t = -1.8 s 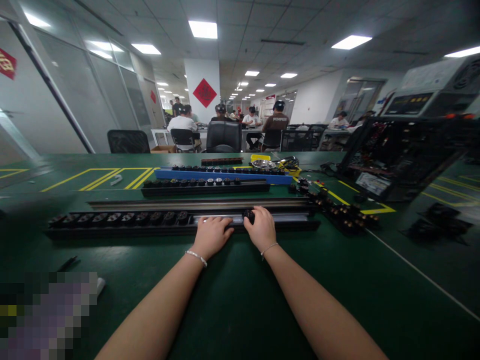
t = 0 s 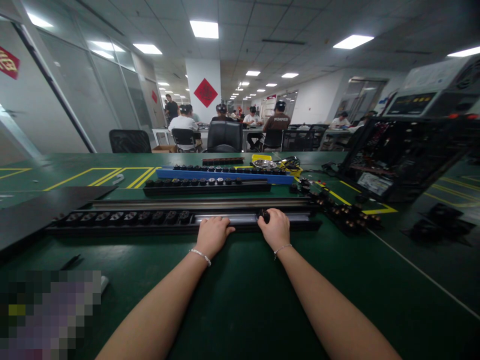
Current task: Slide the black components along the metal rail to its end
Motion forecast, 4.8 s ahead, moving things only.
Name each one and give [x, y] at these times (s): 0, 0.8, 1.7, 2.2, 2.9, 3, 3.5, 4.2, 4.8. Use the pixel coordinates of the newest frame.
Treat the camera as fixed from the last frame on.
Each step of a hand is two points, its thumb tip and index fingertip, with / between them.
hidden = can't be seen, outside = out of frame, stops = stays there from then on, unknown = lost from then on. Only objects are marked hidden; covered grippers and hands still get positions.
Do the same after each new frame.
small black plastic component: [264, 214] [270, 214] [279, 214] [289, 214] [296, 213] [298, 213] [306, 213] [315, 214] [322, 213]
left hand: [233, 229]/[227, 228] [233, 229]/[227, 229] [234, 228]/[227, 228] [233, 224]/[231, 213] stops
right hand: [262, 216]/[264, 213] [269, 216]/[270, 212] [278, 216]/[280, 212] [286, 215]/[288, 212] [294, 215]/[297, 212] [295, 215]/[298, 212] [302, 215]/[304, 213] [311, 215]/[313, 212] [318, 215]/[318, 212]

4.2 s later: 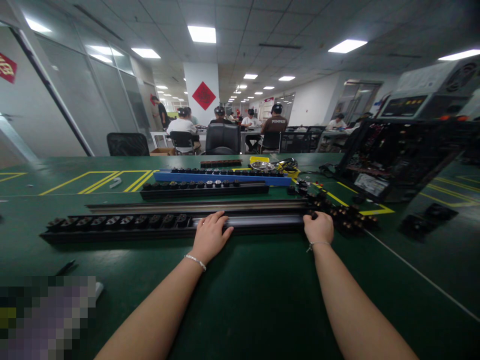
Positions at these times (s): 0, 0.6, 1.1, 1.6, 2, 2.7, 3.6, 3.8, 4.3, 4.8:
small black plastic component: [313, 215] [320, 215] [334, 220] hidden hidden hidden hidden hidden hidden hidden
left hand: [231, 227]/[229, 219] [231, 227]/[228, 220] [231, 227]/[228, 220] [230, 227]/[228, 220] [231, 227]/[228, 220] [213, 214]/[210, 213] [188, 219]/[183, 217] [188, 219]/[183, 218] [196, 219]/[192, 217] [199, 219]/[194, 215]
right hand: [309, 216]/[310, 213] [316, 216]/[316, 214] [327, 221]/[330, 220] unknown

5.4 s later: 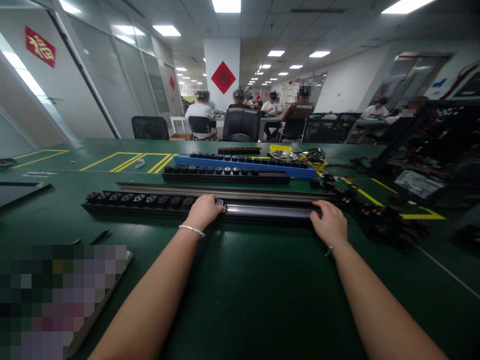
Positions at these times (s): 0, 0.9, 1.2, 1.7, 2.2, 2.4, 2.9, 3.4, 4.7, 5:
small black plastic component: [221, 203] [224, 205] [226, 205] [233, 205] [239, 206] [241, 206] [245, 206] [249, 206] stops
left hand: [224, 208]/[218, 201] [227, 210]/[221, 203] [228, 210]/[224, 203] [230, 210]/[229, 208] [234, 211]/[235, 206] [236, 212]/[236, 205] [239, 219]/[240, 204] [243, 222]/[243, 204] [246, 224]/[249, 206] [245, 223]/[248, 206]
right hand: [315, 212]/[312, 204] [315, 211]/[312, 204] [314, 211]/[312, 204] [312, 211]/[311, 204] [313, 211]/[311, 203] [312, 211]/[311, 204] [313, 211]/[311, 204] [283, 211]/[282, 202] [251, 208]/[253, 204] [252, 208]/[254, 204]

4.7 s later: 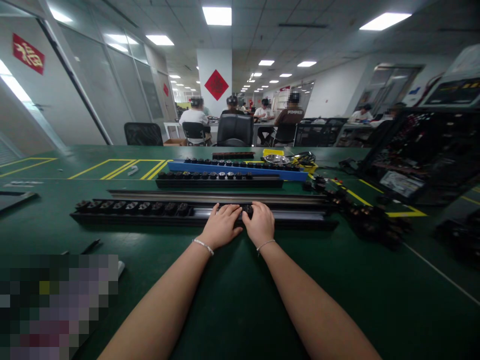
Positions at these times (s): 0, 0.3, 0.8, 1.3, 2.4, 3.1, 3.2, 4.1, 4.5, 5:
small black plastic component: [247, 211] [247, 210] [247, 210] [248, 210] [255, 210] [257, 210] [258, 210] [262, 210] [265, 210] [268, 211]
right hand: [246, 212]/[248, 208] [246, 212]/[248, 208] [246, 212]/[249, 209] [246, 212]/[249, 209] [253, 212]/[255, 209] [255, 212]/[257, 209] [256, 212]/[257, 209] [260, 211]/[261, 209] [262, 212]/[264, 209] [266, 212]/[267, 211]

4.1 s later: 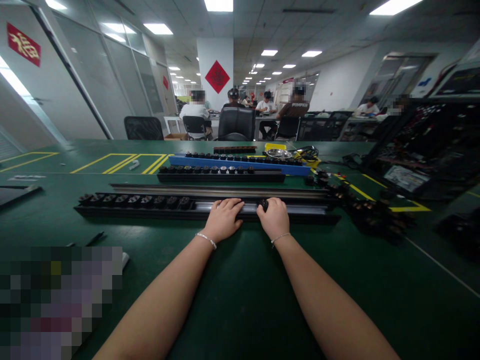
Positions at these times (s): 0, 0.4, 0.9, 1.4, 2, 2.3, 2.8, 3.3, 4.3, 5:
small black plastic component: [264, 204] [267, 205] [270, 205] [273, 205] [277, 206] [278, 206] [284, 206] [287, 206] [296, 206] [302, 206]
right hand: [262, 205]/[263, 203] [264, 206]/[266, 203] [268, 206]/[269, 205] [271, 206]/[271, 204] [273, 207]/[274, 206] [274, 207]/[275, 206] [280, 207]/[281, 206] [284, 207]/[285, 207] [292, 206]/[292, 207] [297, 207]/[298, 208]

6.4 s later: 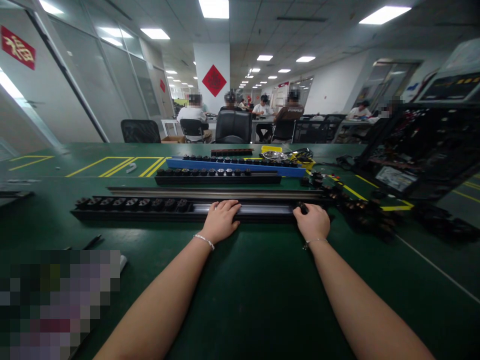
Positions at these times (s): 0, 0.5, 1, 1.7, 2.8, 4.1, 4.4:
small black plastic component: [303, 208] [307, 209] [313, 208] [319, 209] [331, 209] [341, 210] [342, 211]
right hand: [299, 208]/[299, 209] [303, 208]/[304, 207] [308, 208]/[310, 207] [314, 209]/[317, 206] [326, 210]/[329, 206] [335, 211]/[337, 209] [335, 210]/[337, 209]

